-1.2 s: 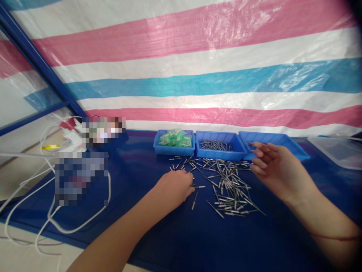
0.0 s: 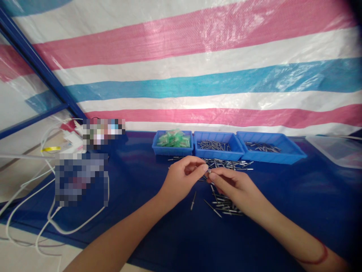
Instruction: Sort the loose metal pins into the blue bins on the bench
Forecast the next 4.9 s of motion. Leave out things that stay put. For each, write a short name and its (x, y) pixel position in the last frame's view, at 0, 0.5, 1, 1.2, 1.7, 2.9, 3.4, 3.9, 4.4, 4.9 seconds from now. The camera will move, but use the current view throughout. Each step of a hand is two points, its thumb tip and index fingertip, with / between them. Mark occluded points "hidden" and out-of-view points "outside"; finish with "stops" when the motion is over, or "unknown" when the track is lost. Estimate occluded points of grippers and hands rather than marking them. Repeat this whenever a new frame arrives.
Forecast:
metal pin: (208, 171) (210, 169) (224, 162) (257, 142) hidden hidden hidden hidden hidden hidden
left hand: (206, 168)/(206, 164) (207, 167)/(208, 167) (212, 177)/(210, 172) (202, 192)/(191, 181) (193, 184)/(191, 186) (215, 179)/(214, 179) (211, 172)/(209, 170) (204, 194)/(193, 184) (194, 183)/(192, 178) (195, 176)/(192, 177)
right hand: (209, 176)/(208, 184) (212, 174)/(209, 174) (226, 167)/(227, 172) (262, 145)/(261, 145) (255, 147)/(255, 142) (214, 176)/(213, 178) (213, 176)/(210, 177) (276, 138)/(279, 142) (238, 152)/(234, 156) (213, 173)/(210, 173)

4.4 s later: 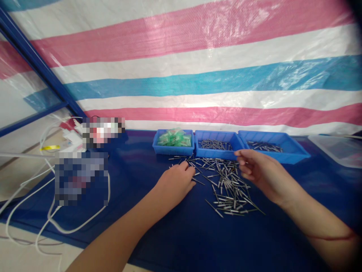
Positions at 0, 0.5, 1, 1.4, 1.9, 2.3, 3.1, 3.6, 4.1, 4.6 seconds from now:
metal pin: hidden hidden (212, 173) (214, 173) (209, 174) (227, 147) hidden hidden hidden hidden
metal pin: hidden hidden hidden hidden hidden hidden (211, 170) (212, 174) (213, 173) (219, 172)
left hand: (195, 183)/(193, 178) (196, 175)/(193, 177) (213, 178)/(213, 174) (217, 177)/(216, 176) (216, 178)/(211, 176) (214, 176)/(208, 165) (208, 174)/(208, 175) (215, 178)/(212, 174) (214, 171)/(212, 170) (215, 173)/(215, 172)
right hand: (241, 152)/(236, 155) (215, 173)/(211, 173) (216, 172)/(215, 175) (216, 174)/(218, 177) (218, 175)/(217, 177) (233, 157)/(227, 162) (219, 170)/(215, 168) (211, 178)/(212, 184) (213, 175)/(210, 186) (216, 174)/(218, 174)

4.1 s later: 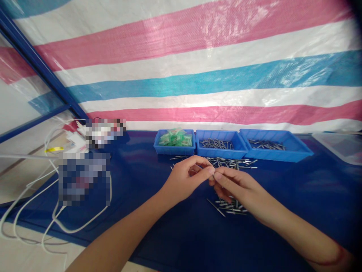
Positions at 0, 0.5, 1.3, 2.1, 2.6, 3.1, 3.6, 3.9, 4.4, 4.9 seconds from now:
metal pin: hidden hidden hidden hidden (211, 169) (214, 173) (211, 165) (268, 134) hidden hidden
left hand: (214, 170)/(213, 170) (216, 172)/(216, 171) (200, 184)/(201, 182) (194, 174)/(196, 173) (209, 170)/(207, 161) (218, 179)/(217, 178) (214, 173)/(208, 166) (204, 181)/(203, 172) (206, 174)/(207, 174) (216, 177)/(213, 171)
right hand: (214, 174)/(211, 185) (216, 173)/(219, 173) (268, 142)/(271, 137) (220, 170)/(217, 170) (215, 174)/(211, 175) (217, 173)/(216, 173) (220, 170)/(215, 174) (276, 140)/(275, 146) (246, 151)/(245, 150) (214, 175)/(212, 185)

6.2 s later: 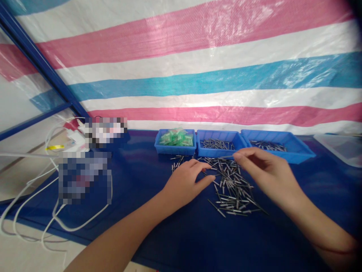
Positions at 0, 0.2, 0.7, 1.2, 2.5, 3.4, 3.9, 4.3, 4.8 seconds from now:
metal pin: (229, 156) (265, 140) hidden hidden hidden hidden hidden hidden hidden
metal pin: hidden hidden hidden (197, 164) (211, 174) hidden hidden hidden hidden
left hand: (215, 179)/(212, 170) (205, 179)/(203, 172) (203, 174)/(203, 165) (200, 173)/(198, 173) (219, 179)/(213, 177) (198, 177)/(197, 171) (201, 174)/(204, 167) (201, 174)/(199, 173) (211, 169)/(212, 168)
right hand: (237, 157)/(235, 159) (269, 140)/(268, 140) (249, 150)/(250, 144) (223, 167)/(220, 165) (217, 174)/(214, 174) (266, 144)/(266, 145) (226, 165)/(224, 165) (220, 170)/(218, 170) (213, 174)/(208, 175)

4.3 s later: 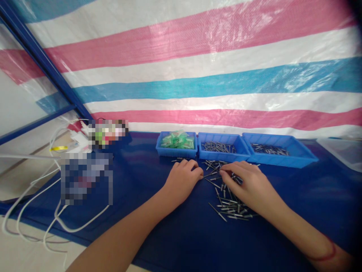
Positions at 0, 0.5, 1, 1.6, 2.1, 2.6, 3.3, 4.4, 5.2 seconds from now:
metal pin: hidden hidden hidden hidden hidden hidden (216, 171) (219, 175) (268, 137)
left hand: (203, 177)/(201, 176) (212, 172)/(213, 171) (216, 177)/(218, 172) (217, 177)/(215, 175) (214, 193)/(211, 178) (215, 187)/(208, 182) (212, 172)/(213, 173) (220, 180)/(221, 177) (219, 198)/(217, 181)
right hand: (222, 174)/(220, 174) (215, 177)/(209, 178) (222, 173)/(222, 174) (222, 177)/(218, 175) (276, 144)/(274, 150) (255, 152)/(255, 148) (216, 176)/(212, 174) (220, 174)/(220, 177) (267, 144)/(263, 147)

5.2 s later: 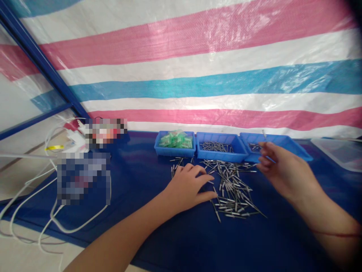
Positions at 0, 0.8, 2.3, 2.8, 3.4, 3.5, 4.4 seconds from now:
metal pin: hidden (209, 177) (212, 174) (218, 170) (267, 140) hidden hidden
left hand: (217, 197)/(215, 181) (211, 188)/(208, 185) (212, 171)/(212, 171) (210, 170)/(211, 168) (209, 189)/(209, 181) (207, 187)/(208, 182) (208, 171)/(212, 174)
right hand: (264, 144)/(260, 146) (223, 166)/(221, 174) (210, 180)/(208, 185) (218, 176)/(219, 173) (275, 144)/(269, 141) (275, 144)/(272, 140) (210, 183)/(207, 178)

